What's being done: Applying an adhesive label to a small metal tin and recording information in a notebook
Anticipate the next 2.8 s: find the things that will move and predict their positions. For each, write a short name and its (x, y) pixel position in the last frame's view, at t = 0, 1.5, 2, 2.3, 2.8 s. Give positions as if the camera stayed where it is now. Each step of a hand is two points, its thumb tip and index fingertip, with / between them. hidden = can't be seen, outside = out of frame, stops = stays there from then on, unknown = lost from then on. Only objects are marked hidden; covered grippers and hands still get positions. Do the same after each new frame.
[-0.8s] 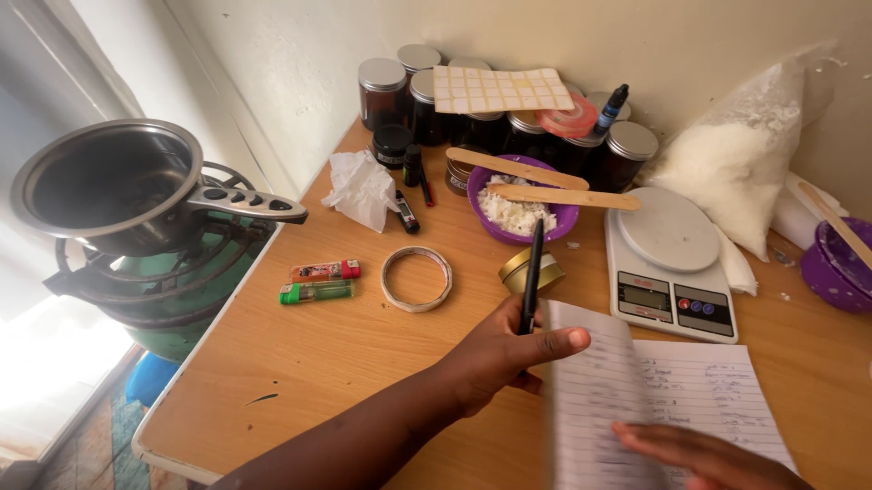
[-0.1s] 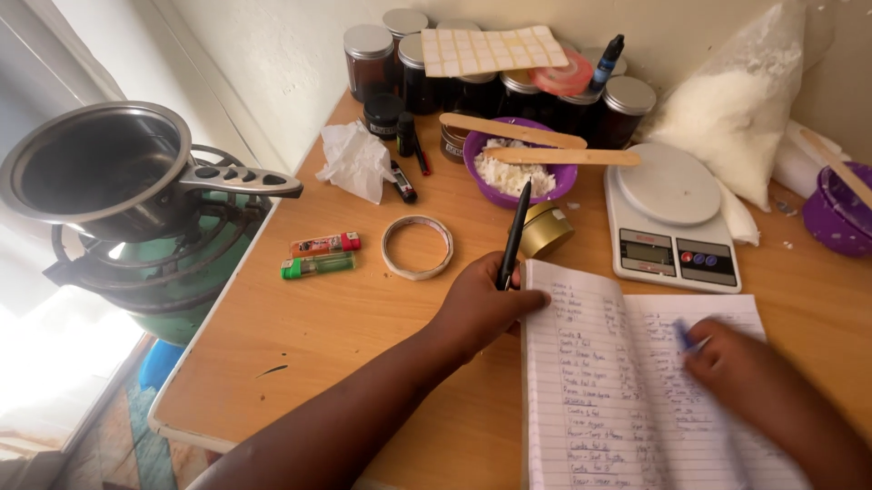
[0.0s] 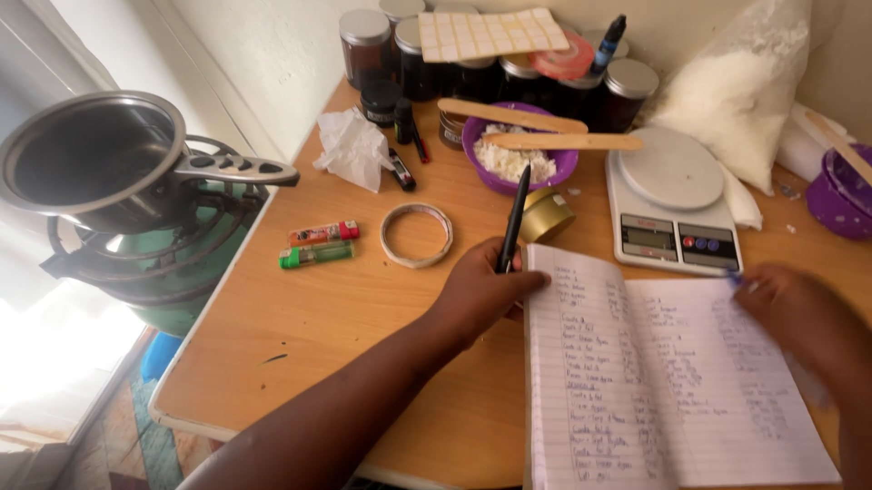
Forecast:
red-covered lined notebook: (657, 374) (632, 300) stops
black pen: (514, 220) (495, 186) (562, 168) (651, 65) (565, 206)
blue ballpoint pen: (743, 283) hidden (738, 185) stops
small gold metal tin: (544, 215) (544, 215) (544, 215) (538, 213) (513, 238)
left hand: (543, 277)/(515, 271) (506, 227)/(518, 244) (545, 259)/(528, 221) (544, 239)/(520, 190) (488, 262)/(486, 233)
right hand: (737, 299)/(729, 301) (781, 81)/(731, 86) (539, 186)/(528, 188) (677, 44)/(634, 65) (596, 190)/(527, 201)

